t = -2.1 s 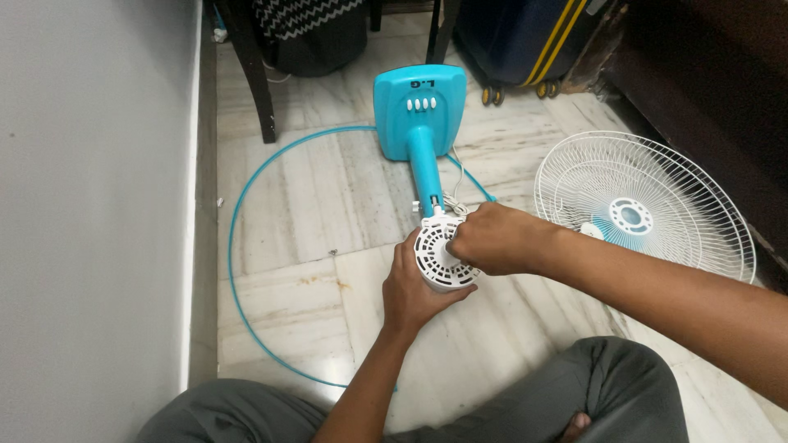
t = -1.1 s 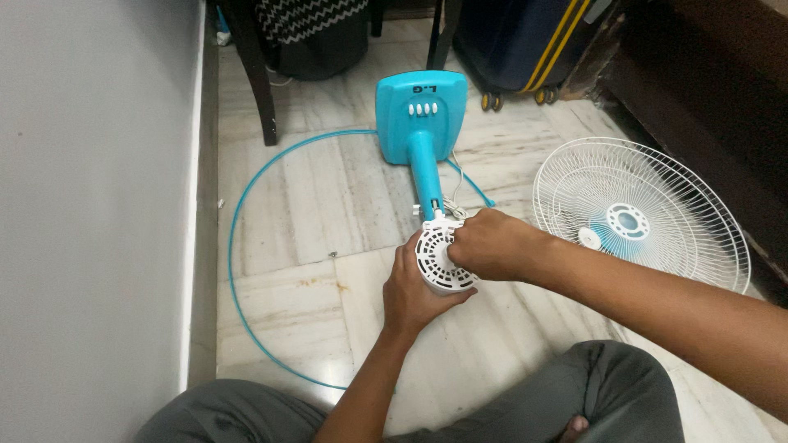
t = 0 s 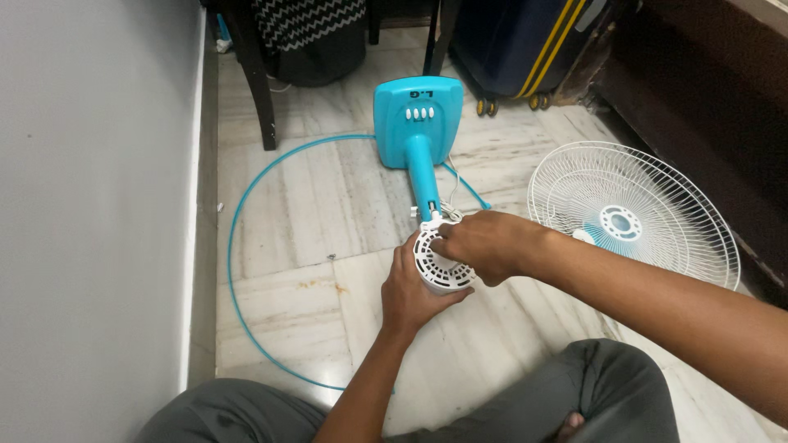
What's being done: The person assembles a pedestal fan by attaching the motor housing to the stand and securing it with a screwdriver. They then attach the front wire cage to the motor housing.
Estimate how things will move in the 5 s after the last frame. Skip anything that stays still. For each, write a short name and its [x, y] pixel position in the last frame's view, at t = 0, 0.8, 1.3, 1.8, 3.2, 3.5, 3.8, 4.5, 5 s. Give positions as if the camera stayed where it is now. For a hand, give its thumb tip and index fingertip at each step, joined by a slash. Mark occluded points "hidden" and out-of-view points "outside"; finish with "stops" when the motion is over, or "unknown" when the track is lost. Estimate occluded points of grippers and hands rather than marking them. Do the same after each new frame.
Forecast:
left hand: [470, 293]/[418, 233] [470, 295]/[414, 232] [440, 247]/[447, 235] [439, 249]/[448, 240] [441, 245]/[445, 233] [439, 248]/[447, 237] [442, 248]/[446, 239] stops
right hand: [485, 264]/[451, 252] [469, 260]/[456, 244] [473, 252]/[454, 250] [462, 253]/[461, 253] [459, 262]/[462, 258] [462, 268]/[461, 255] [472, 254]/[475, 253] [480, 253]/[482, 252] [457, 258]/[454, 254]

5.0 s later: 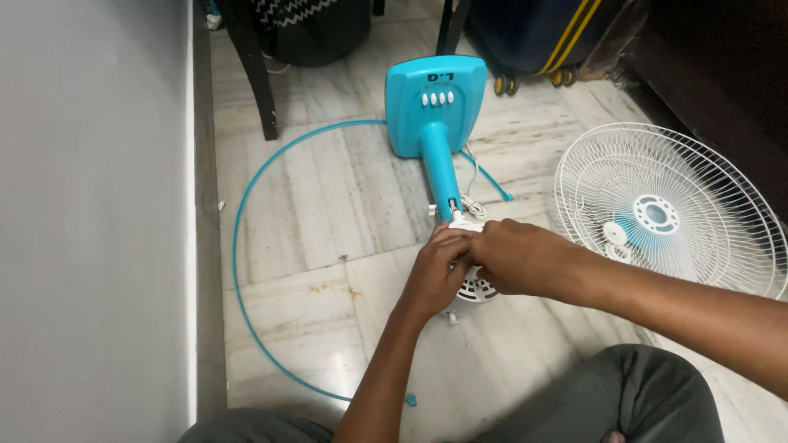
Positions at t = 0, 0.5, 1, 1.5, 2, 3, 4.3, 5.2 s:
turquoise fan stand with white motor housing: [441, 170] [441, 174] [441, 171] [437, 172] [444, 175] [457, 168] [403, 198] [396, 196]
yellow-handled screwdriver: hidden hidden hidden hidden hidden [515, 277] [543, 260] [542, 239]
left hand: [471, 254]/[481, 247] [468, 252]/[476, 240] [473, 251]/[477, 246] [469, 252]/[478, 247] [469, 255]/[480, 243] [440, 237]/[445, 215] [456, 256]/[443, 244] [352, 254]/[349, 252]
right hand: [490, 267]/[485, 262] [513, 266]/[487, 261] [514, 269]/[520, 274] [495, 281]/[486, 272] [494, 277]/[491, 270] [457, 304]/[508, 242] [526, 309]/[507, 229] [538, 268]/[516, 218]

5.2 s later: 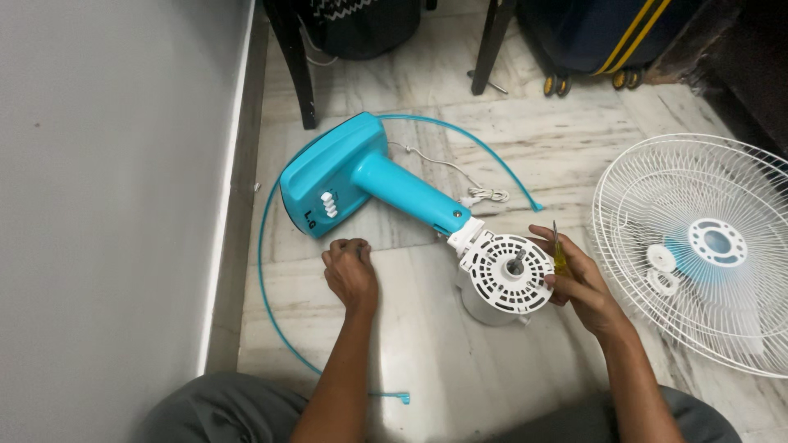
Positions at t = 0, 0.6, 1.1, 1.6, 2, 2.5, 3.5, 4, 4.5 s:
yellow-handled screwdriver: [559, 255] [593, 270] [562, 290] [533, 301] [525, 304] [519, 305] [522, 300] [522, 292] [536, 295]
left hand: [367, 249]/[365, 247] [490, 253]/[494, 242] [507, 274]/[510, 268] [482, 250]/[485, 235] [484, 256]/[486, 238] [483, 261]/[485, 237] [481, 261]/[483, 238] [481, 257]/[480, 238] [480, 253]/[481, 235]
right hand: [549, 285]/[535, 230] [552, 268]/[550, 257] [523, 287]/[522, 270] [521, 305]/[516, 288] [518, 306]/[511, 286] [519, 307]/[512, 285] [511, 301]/[511, 286] [502, 292]/[518, 288] [507, 301]/[523, 282]

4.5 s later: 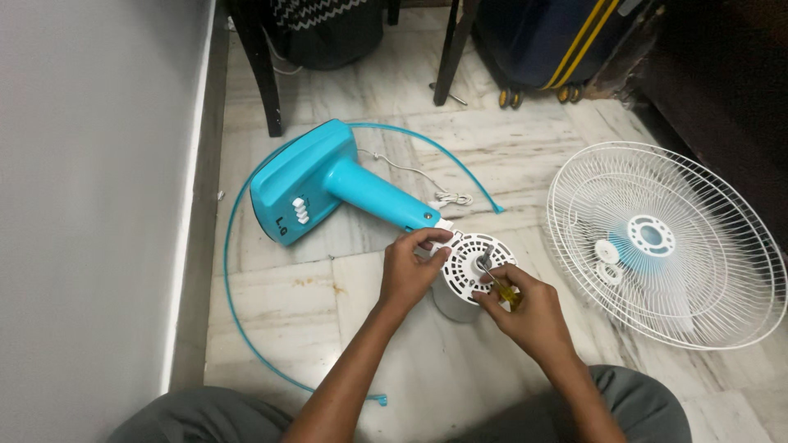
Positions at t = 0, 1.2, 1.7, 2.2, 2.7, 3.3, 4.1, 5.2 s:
yellow-handled screwdriver: [501, 288] [504, 274] [496, 274] [476, 274] stops
left hand: [449, 252]/[450, 235] [486, 302]/[465, 270] [489, 301]/[468, 269] [488, 301]/[467, 268] [491, 302]/[470, 260] [493, 303]/[470, 262] [491, 302]/[469, 267] [493, 302]/[472, 270]
right hand: [475, 296]/[489, 277] [511, 285]/[505, 271] [513, 278]/[504, 270] [507, 271]/[486, 259] [507, 269]/[459, 248] [494, 264]/[477, 252] [502, 263]/[499, 253] [507, 260]/[510, 248]

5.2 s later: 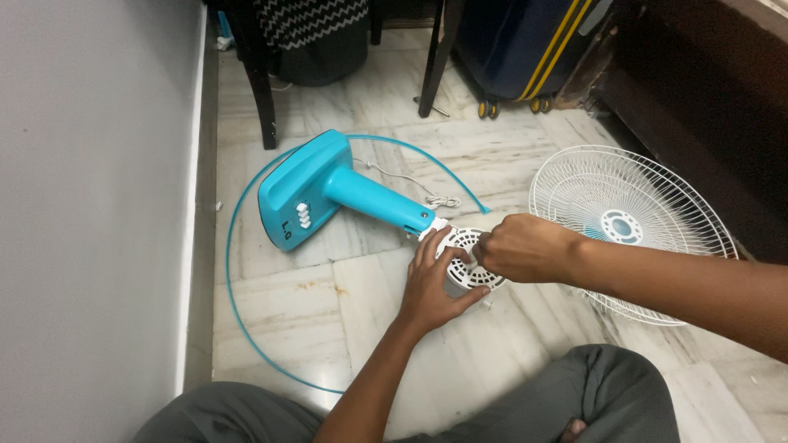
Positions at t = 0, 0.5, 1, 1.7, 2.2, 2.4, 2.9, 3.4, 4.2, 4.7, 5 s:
left hand: [486, 292]/[465, 264] [485, 292]/[462, 259] [485, 293]/[463, 265] [485, 294]/[463, 259] [486, 293]/[462, 262] [487, 295]/[462, 253] [484, 293]/[462, 262] [487, 295]/[459, 244] [483, 291]/[460, 261] [482, 293]/[457, 258] [485, 294]/[457, 243]
right hand: [498, 252]/[499, 242] [490, 258]/[461, 247] [503, 263]/[507, 262] [498, 260]/[490, 255] [485, 273]/[475, 257] [493, 259]/[494, 257] [482, 262]/[486, 259] [488, 278]/[480, 266] [482, 267]/[484, 261] [487, 266]/[488, 260] [483, 271]/[471, 259]

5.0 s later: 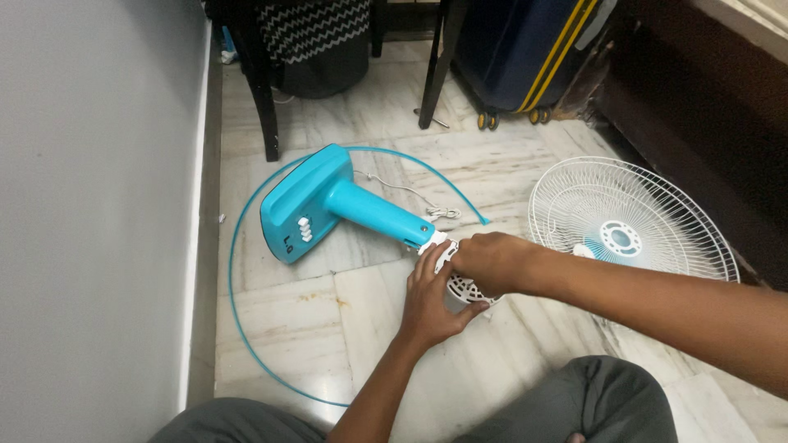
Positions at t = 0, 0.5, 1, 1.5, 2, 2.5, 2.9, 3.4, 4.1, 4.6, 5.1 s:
turquoise fan stand with white motor housing: [376, 213] [374, 211] [374, 213] [387, 214] [380, 215] [378, 216] [376, 217] [376, 217] [386, 213] [379, 218] [362, 277]
yellow-handled screwdriver: hidden hidden [495, 282] [539, 282] [522, 266] [511, 237] [506, 237] [511, 237] [504, 268] hidden hidden
left hand: [487, 308]/[458, 256] [486, 304]/[461, 271] [479, 305]/[459, 274] [454, 269]/[445, 255] [424, 263]/[419, 261] [421, 264]/[408, 245] [352, 263]/[340, 250] [345, 278]/[343, 278] [417, 211]/[415, 207] [420, 227]/[421, 226] [408, 267]/[404, 269]
right hand: [485, 285]/[472, 273] [476, 283]/[482, 269] [508, 302]/[501, 288] [517, 265]/[519, 266] [506, 255]/[496, 257] [487, 234]/[483, 233] [485, 233]/[477, 233] [491, 232]/[484, 232] [469, 320]/[497, 238] [470, 304]/[503, 243] [495, 315]/[493, 240]

